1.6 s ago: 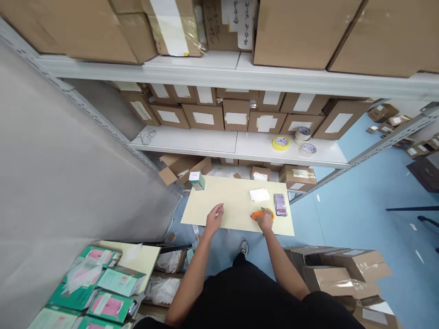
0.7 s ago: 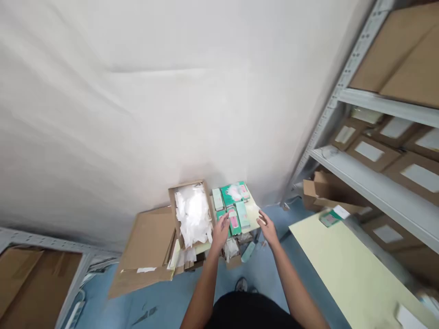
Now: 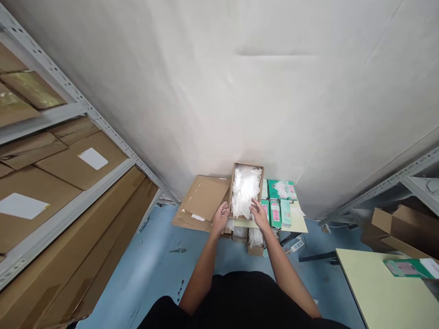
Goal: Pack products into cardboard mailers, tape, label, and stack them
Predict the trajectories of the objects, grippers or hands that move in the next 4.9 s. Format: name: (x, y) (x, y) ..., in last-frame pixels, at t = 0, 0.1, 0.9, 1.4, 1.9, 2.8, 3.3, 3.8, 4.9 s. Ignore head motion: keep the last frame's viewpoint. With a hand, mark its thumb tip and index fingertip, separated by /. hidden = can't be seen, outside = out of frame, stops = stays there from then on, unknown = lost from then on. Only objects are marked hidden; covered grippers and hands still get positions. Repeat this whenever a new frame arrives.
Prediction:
brown cardboard mailer box: (206, 197) (206, 197) (205, 200) (198, 203) (200, 206) (333, 309) outside (428, 316) outside
left hand: (229, 208)/(227, 203) (221, 205)/(220, 199) (189, 208)/(190, 203) (181, 209)/(184, 208) (171, 216)/(181, 206) (292, 282)/(302, 262) (371, 284)/(379, 276) (422, 301)/(420, 286) outside
right hand: (250, 207)/(251, 198) (240, 205)/(242, 197) (207, 222)/(211, 210) (207, 213)/(214, 207) (214, 223)/(219, 213) outside outside outside outside

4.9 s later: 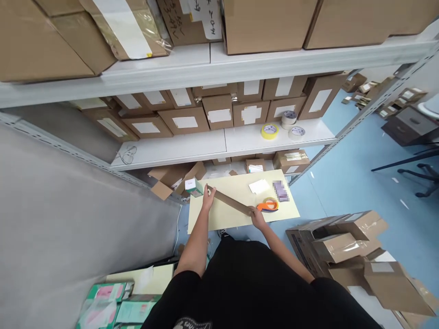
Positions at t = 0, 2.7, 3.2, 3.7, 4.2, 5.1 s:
right hand: (249, 212)/(246, 207) (241, 198)/(243, 189) (238, 206)/(229, 197) (239, 201)/(232, 195) (240, 196)/(239, 194) (237, 195)/(238, 191)

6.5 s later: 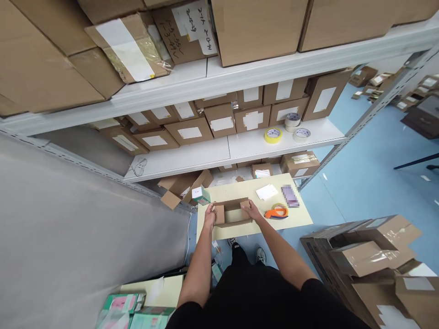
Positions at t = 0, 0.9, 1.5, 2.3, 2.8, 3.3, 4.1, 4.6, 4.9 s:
left hand: (218, 209)/(217, 204) (216, 216)/(220, 211) (221, 218)/(218, 214) (225, 212)/(221, 207) (225, 213)/(220, 207) (224, 207)/(220, 208) (229, 207)/(225, 208) stops
right hand: (243, 206)/(244, 201) (245, 211)/(245, 203) (245, 210)/(245, 202) (242, 214)/(246, 201) (242, 214)/(247, 201) (241, 212)/(247, 200) (251, 213)/(254, 199) (280, 219)/(276, 214) (273, 218)/(273, 211)

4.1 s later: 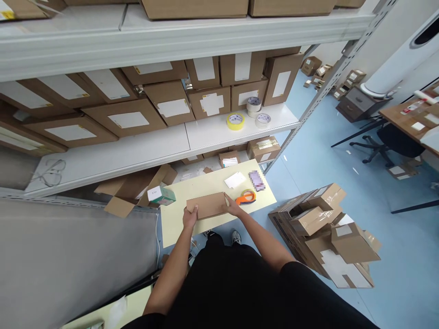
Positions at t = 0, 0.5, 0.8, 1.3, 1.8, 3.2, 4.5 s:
orange tape dispenser: (246, 197) (244, 197) (243, 199) (221, 197) (212, 207) (201, 210) (197, 211)
left hand: (196, 204)/(192, 206) (196, 204)/(190, 206) (195, 205)/(191, 206) (196, 205)/(192, 206) (196, 206)/(184, 201) (182, 210)/(184, 211) (193, 214)/(187, 212)
right hand: (220, 206)/(223, 192) (248, 206)/(245, 201) (242, 206)/(242, 200) (221, 205)/(222, 192) (214, 214)/(212, 204) (201, 211)/(212, 209) (197, 210)/(207, 208)

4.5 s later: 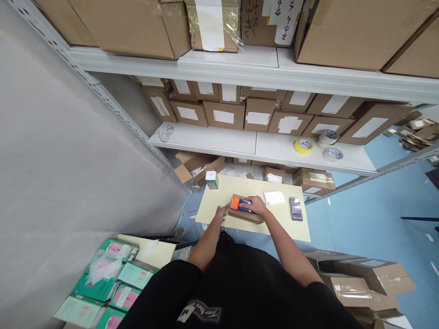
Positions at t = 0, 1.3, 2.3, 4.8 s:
orange tape dispenser: (241, 204) (277, 211) (273, 215) (281, 223)
left hand: (231, 205)/(225, 201) (233, 214)/(239, 195) (232, 212)/(238, 194) (236, 217)/(232, 205)
right hand: (240, 203)/(247, 207) (273, 211)/(283, 215) (270, 212)/(273, 215) (255, 214)/(257, 209)

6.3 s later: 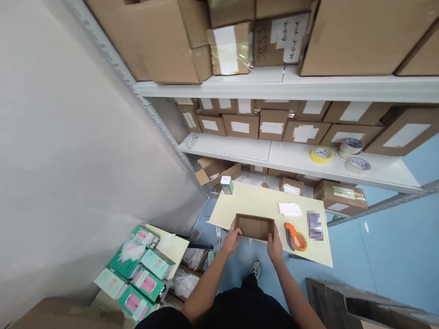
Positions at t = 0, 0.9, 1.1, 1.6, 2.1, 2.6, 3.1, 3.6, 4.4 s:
brown cardboard mailer box: (254, 228) outside outside outside outside outside outside outside (257, 269)
wad of white packing paper: hidden hidden hidden hidden outside outside outside outside (250, 264)
right hand: (270, 234)/(275, 224) outside outside outside outside outside outside outside (278, 275)/(276, 260)

